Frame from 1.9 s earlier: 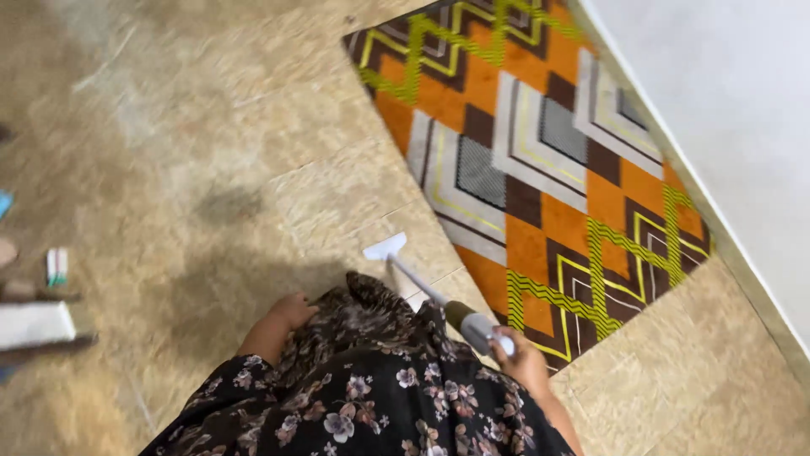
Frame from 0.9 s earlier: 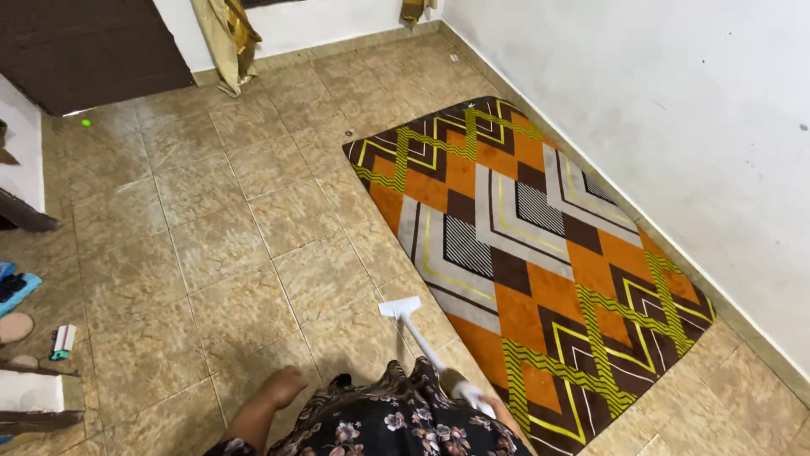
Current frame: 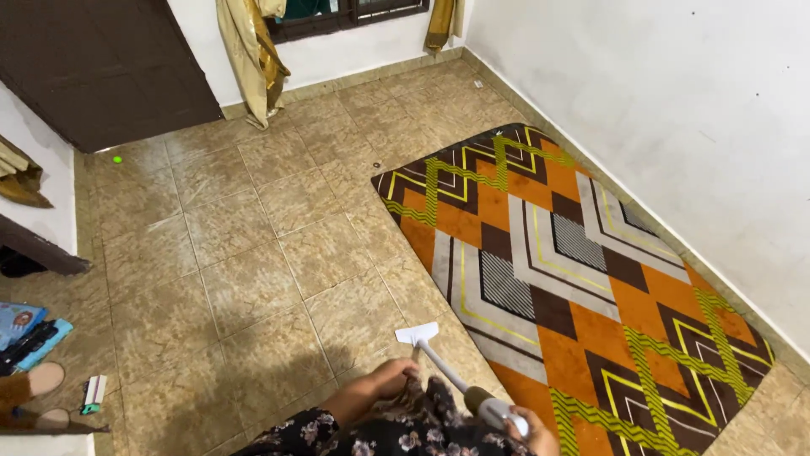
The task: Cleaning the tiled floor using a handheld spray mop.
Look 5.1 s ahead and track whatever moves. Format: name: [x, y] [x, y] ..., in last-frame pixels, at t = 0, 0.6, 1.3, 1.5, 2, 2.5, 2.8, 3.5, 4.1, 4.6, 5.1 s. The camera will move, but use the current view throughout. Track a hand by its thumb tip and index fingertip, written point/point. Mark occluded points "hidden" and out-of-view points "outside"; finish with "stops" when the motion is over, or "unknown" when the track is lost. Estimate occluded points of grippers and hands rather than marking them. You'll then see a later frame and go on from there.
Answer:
white spray mop: [466, 390] [427, 294] [411, 280] [411, 279] [466, 342] [401, 258] [454, 318] [403, 259] [464, 357] [423, 300] [477, 410]
left hand: [424, 369]/[429, 370] [448, 362]/[442, 339] [448, 353]/[443, 342] [449, 347]/[444, 337] [448, 339]/[449, 334] [444, 351]/[438, 340] [447, 345]/[443, 332] [444, 356]/[441, 344] [429, 342]/[434, 351] [447, 383]/[444, 370] [450, 405]/[449, 392]
right hand: [504, 418]/[509, 405] [452, 316]/[456, 304] [434, 299]/[438, 287] [432, 296]/[437, 284] [508, 357]/[511, 343] [424, 272]/[428, 263] [498, 341]/[500, 330] [425, 272]/[430, 264] [509, 377]/[515, 364] [445, 319]/[451, 308] [532, 452]/[526, 436]

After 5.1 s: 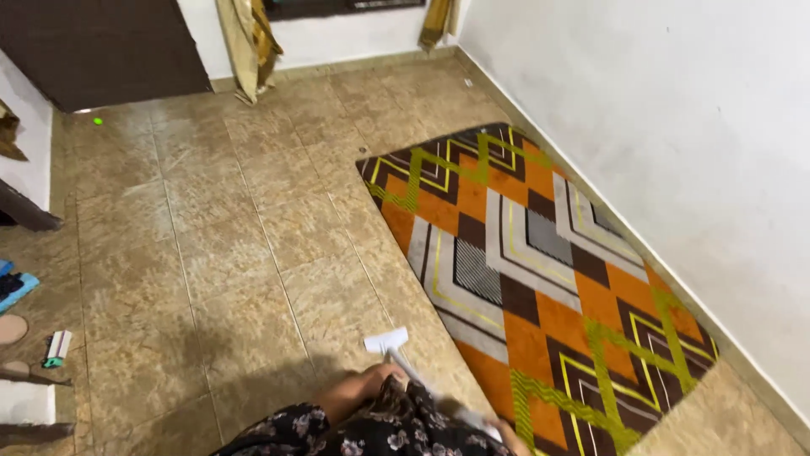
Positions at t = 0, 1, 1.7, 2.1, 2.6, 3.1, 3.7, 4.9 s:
white spray mop: [437, 398] [453, 449] [392, 436] outside [394, 424] outside outside outside
left hand: [407, 390]/[408, 378] [421, 426]/[422, 409] [345, 443]/[348, 429] [339, 450]/[345, 435] outside outside outside outside
right hand: [486, 438]/[481, 423] outside outside outside outside/[420, 453] outside outside outside

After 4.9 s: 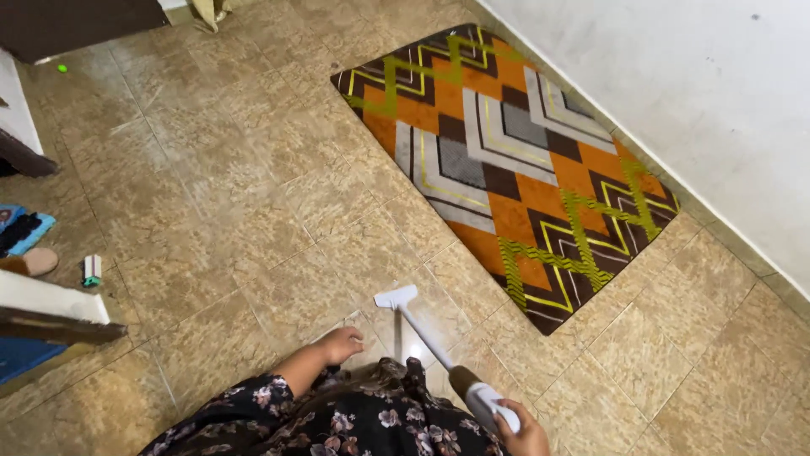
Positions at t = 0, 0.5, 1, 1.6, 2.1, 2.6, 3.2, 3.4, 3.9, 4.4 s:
white spray mop: [453, 370] [396, 267] [463, 357] [410, 261] [368, 308] [415, 274] [343, 322] [377, 303] [401, 305] [381, 315]
left hand: [365, 347]/[363, 339] [369, 346]/[366, 335] [360, 348]/[357, 338] [420, 312]/[413, 313] [326, 358]/[319, 341] [395, 293]/[385, 297] [286, 349]/[276, 351] [331, 327]/[327, 322] [359, 325]/[351, 319] [339, 336]/[332, 332]
right hand: [494, 410]/[500, 396] [408, 297]/[413, 286] [504, 411]/[512, 398] [408, 291]/[419, 284] [388, 329]/[392, 314] [486, 375]/[484, 371] [501, 381]/[499, 376] [501, 380]/[498, 375] [503, 372]/[502, 366] [506, 372]/[504, 366]

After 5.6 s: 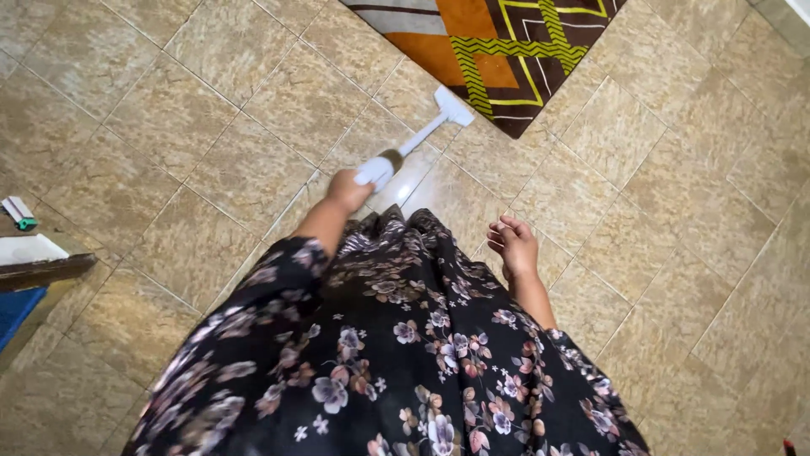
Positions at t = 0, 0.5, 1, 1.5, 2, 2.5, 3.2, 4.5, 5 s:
white spray mop: [401, 152] [308, 220] [346, 185] [283, 263] [418, 196] [370, 273] [462, 200] [428, 247] [440, 228]
left hand: [375, 188]/[367, 182] [260, 267]/[256, 261] [329, 225]/[323, 222] [225, 315]/[219, 311] [393, 236]/[381, 231] [321, 328]/[311, 323] [439, 240]/[429, 237] [391, 297]/[378, 294] [411, 271]/[398, 266]
right hand: [502, 226]/[502, 217] [475, 240]/[474, 233] [440, 256]/[440, 249] [445, 261]/[446, 252] [515, 272]/[514, 262] [549, 282]/[548, 273] [562, 270]/[559, 260] stops

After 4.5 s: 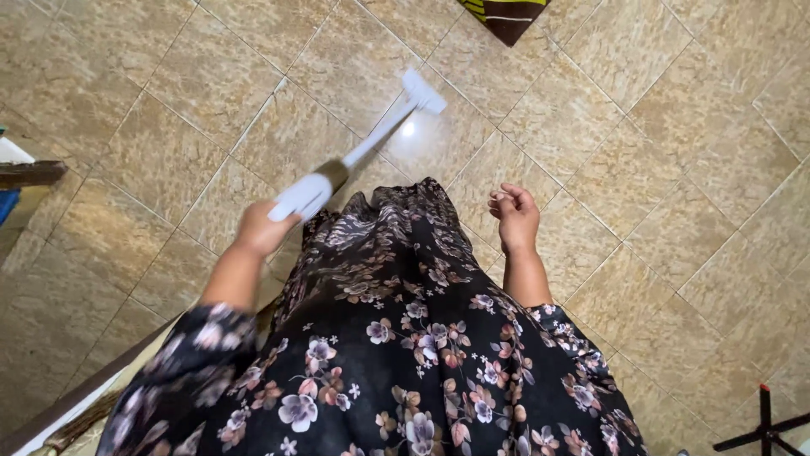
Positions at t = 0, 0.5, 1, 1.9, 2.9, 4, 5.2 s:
white spray mop: [346, 165] [352, 141] [360, 152] [404, 117] [462, 95] [501, 114] [516, 169]
left hand: [300, 218]/[290, 214] [316, 188]/[306, 184] [316, 204]/[309, 198] [377, 166]/[368, 163] [456, 135]/[453, 140] [374, 188]/[372, 181] [371, 192]/[364, 178]
right hand: [501, 195]/[502, 185] [498, 190]/[500, 181] [500, 191]/[502, 182] [505, 207]/[506, 197] [454, 170]/[469, 150] [521, 152]/[532, 146] [538, 221]/[549, 211]

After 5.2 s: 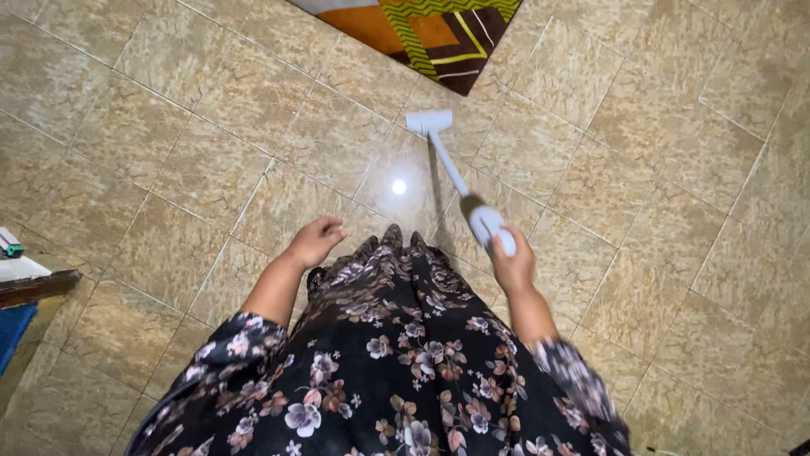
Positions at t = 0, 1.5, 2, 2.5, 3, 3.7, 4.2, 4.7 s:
white spray mop: [466, 195] [359, 199] [391, 220] [322, 160] [357, 173] [278, 87] [402, 136] [325, 82]
left hand: [345, 233]/[340, 222] [306, 268]/[300, 255] [323, 268]/[315, 251] [291, 226]/[287, 213] [266, 210]/[266, 201] [308, 163]/[309, 154] [343, 142]/[346, 133] [380, 140]/[373, 128]
right hand: [493, 237]/[502, 227] [385, 221]/[388, 205] [433, 249]/[433, 233] [356, 186]/[354, 169] [401, 190]/[402, 171] [311, 112]/[303, 94] [453, 142]/[443, 129] [360, 96]/[352, 79]

